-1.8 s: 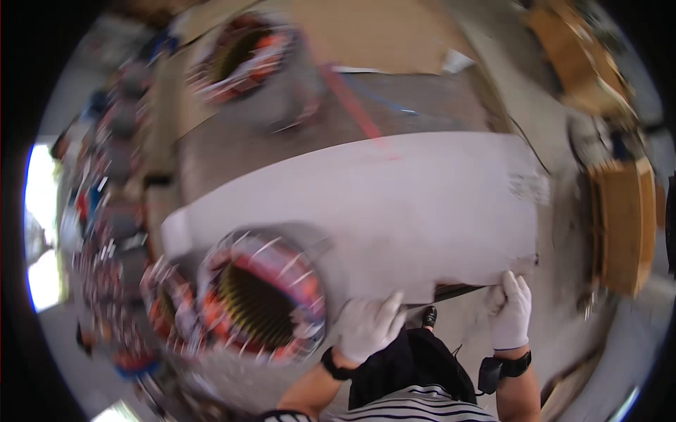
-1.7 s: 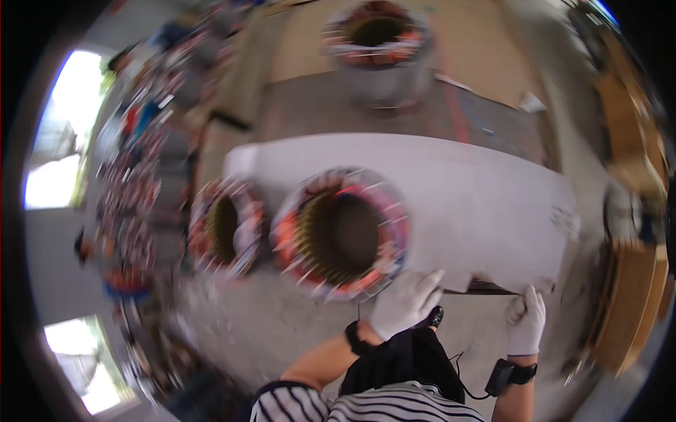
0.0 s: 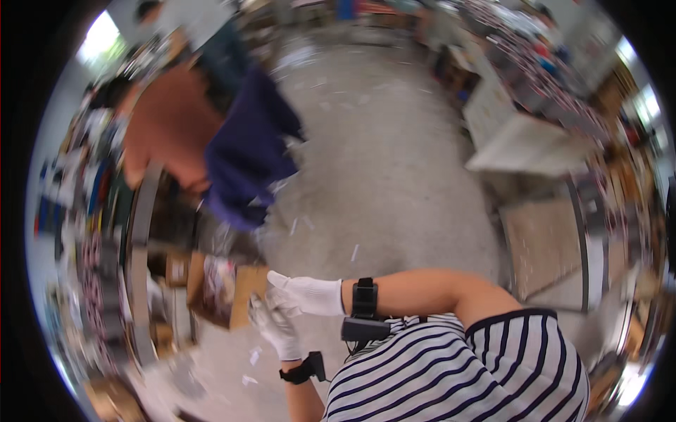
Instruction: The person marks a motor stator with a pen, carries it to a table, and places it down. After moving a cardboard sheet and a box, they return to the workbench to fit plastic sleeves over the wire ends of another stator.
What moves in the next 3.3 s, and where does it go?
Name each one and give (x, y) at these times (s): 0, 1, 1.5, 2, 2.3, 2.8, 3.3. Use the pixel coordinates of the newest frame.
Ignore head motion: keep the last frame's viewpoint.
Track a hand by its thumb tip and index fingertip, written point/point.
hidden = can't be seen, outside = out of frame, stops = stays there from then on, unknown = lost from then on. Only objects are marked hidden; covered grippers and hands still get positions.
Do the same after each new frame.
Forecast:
left hand: (286, 311)/(264, 299) (444, 179)/(436, 178) (533, 250)/(537, 248) (546, 325)/(550, 321) (562, 344)/(564, 339) (597, 361)/(598, 357) (614, 341)/(614, 337)
right hand: (274, 276)/(269, 300) (510, 265)/(504, 270) (494, 328)/(485, 328) (502, 398)/(495, 396) (543, 395)/(538, 394) (511, 417)/(509, 417) (589, 397)/(586, 396)

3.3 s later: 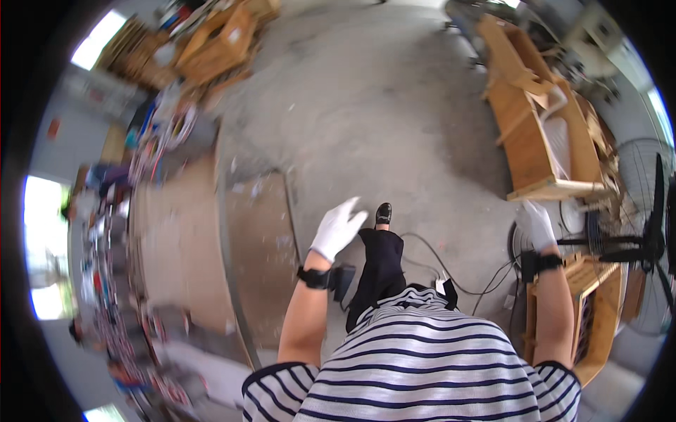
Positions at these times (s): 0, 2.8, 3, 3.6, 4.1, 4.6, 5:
brown cardboard sheet: hidden (378, 77) (347, 94) (185, 217) (99, 238) (128, 292) (121, 332)
left hand: (369, 211)/(362, 196) (363, 91)/(352, 91) (333, 129)/(310, 134) (182, 248)/(164, 249) (90, 281)/(81, 292) (133, 332)/(132, 335) (120, 345)/(118, 348)
right hand: (528, 211)/(524, 212) (452, 64)/(454, 72) (410, 93)/(409, 104) (248, 161)/(237, 155) (134, 257)/(111, 243) (145, 297)/(122, 294) (123, 302)/(116, 311)

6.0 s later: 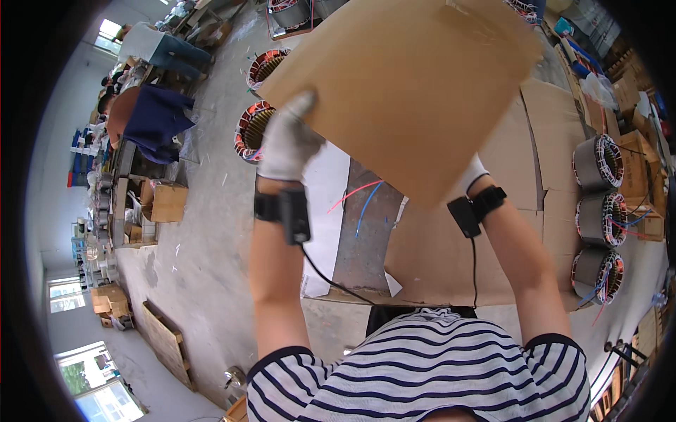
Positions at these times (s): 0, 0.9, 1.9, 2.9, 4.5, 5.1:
brown cardboard sheet: (407, 90) (408, 69) (440, 132) (381, 138) (367, 145) (367, 145)
grey stator with copper windings and lead wires: (405, 155) (417, 159) (488, 235) (495, 213) (484, 209) (484, 209)
left hand: (306, 93)/(317, 80) (379, 141)/(385, 143) (335, 113)/(329, 94) (399, 208)/(414, 191) (278, 348)/(271, 339) (190, 264)/(189, 253)
right hand: (437, 133)/(433, 131) (451, 153)/(452, 147) (514, 223)/(504, 213) (528, 201)/(522, 189) (361, 257)/(362, 239) (337, 224)/(361, 201)

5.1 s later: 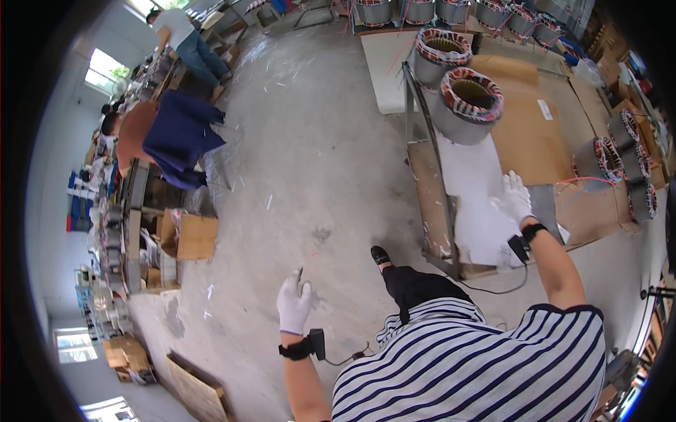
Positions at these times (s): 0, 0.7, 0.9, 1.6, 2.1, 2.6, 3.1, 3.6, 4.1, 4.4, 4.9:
grey stator with copper windings and lead wires: hidden hidden hidden (194, 25) (194, 25) (194, 25) (194, 25) (194, 25) (196, 26) (200, 17) (213, 6)
left hand: (306, 284)/(299, 270) (246, 243)/(247, 247) (230, 184)/(232, 186) (212, 104)/(213, 109) (225, 34)/(225, 35) (218, 31)/(218, 34) (213, 17)/(213, 19) (192, 34)/(194, 36) (190, 31)/(192, 32) (193, 22)/(196, 23) (207, 13)/(209, 13)
right hand: (494, 200)/(509, 176) (441, 170)/(448, 155) (410, 147)/(416, 135) (281, 24)/(286, 26) (292, 25)/(297, 25) (243, 1)/(245, 3) outside (203, 22)/(204, 24) (202, 33)/(202, 34) (206, 23)/(206, 24) (220, 9)/(220, 10)

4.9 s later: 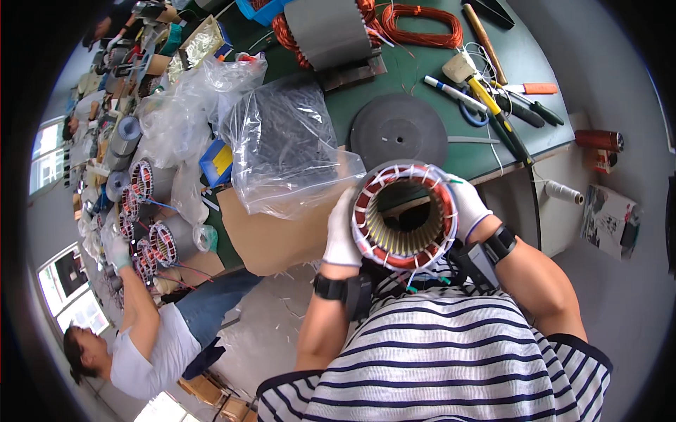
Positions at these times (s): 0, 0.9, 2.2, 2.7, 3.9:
grey stator with copper windings and lead wires: (405, 214) (411, 147) (397, 165) (403, 161) (394, 160)
left hand: (348, 189)/(364, 182) (380, 183)/(364, 180) (361, 195)/(355, 167) (362, 193)/(355, 167) (383, 193)/(376, 180)
right hand: (423, 197)/(425, 191) (424, 119)/(415, 108) (430, 132)/(427, 121) (434, 126)/(428, 114) (434, 111)/(426, 107)

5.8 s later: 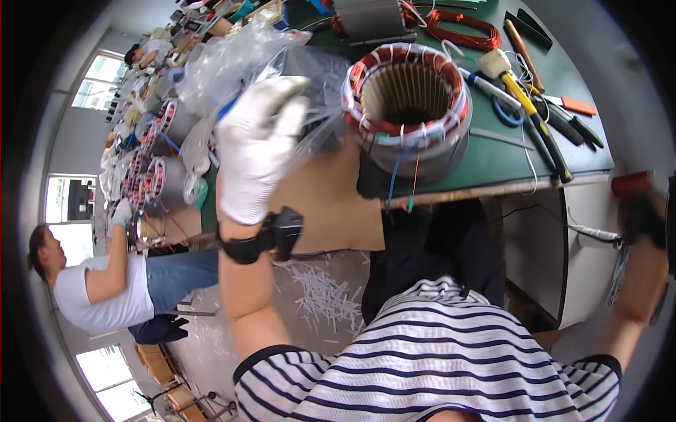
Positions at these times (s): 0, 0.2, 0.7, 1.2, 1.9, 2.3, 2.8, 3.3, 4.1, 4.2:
grey stator with copper windings and lead wires: (409, 111) (409, 111) (418, 115) (422, 108) (422, 103) (422, 97) (428, 112) (423, 110) (433, 113) (430, 110)
left hand: (299, 102)/(301, 86) (358, 132)/(354, 110) (370, 111)/(355, 85) (416, 140)/(409, 113) (392, 176)/(400, 166) (493, 130)/(495, 109) (424, 134)/(436, 114) (408, 151)/(414, 135) (452, 119)/(442, 104) (448, 114)/(442, 100)
right hand: (645, 191)/(622, 144) (533, 157)/(522, 147) (448, 159)/(445, 144) (505, 176)/(500, 166) (460, 146)/(469, 135) (475, 147)/(468, 107) (450, 161)/(428, 136) (448, 170)/(435, 142) (460, 174)/(458, 150) (432, 179)/(420, 155)

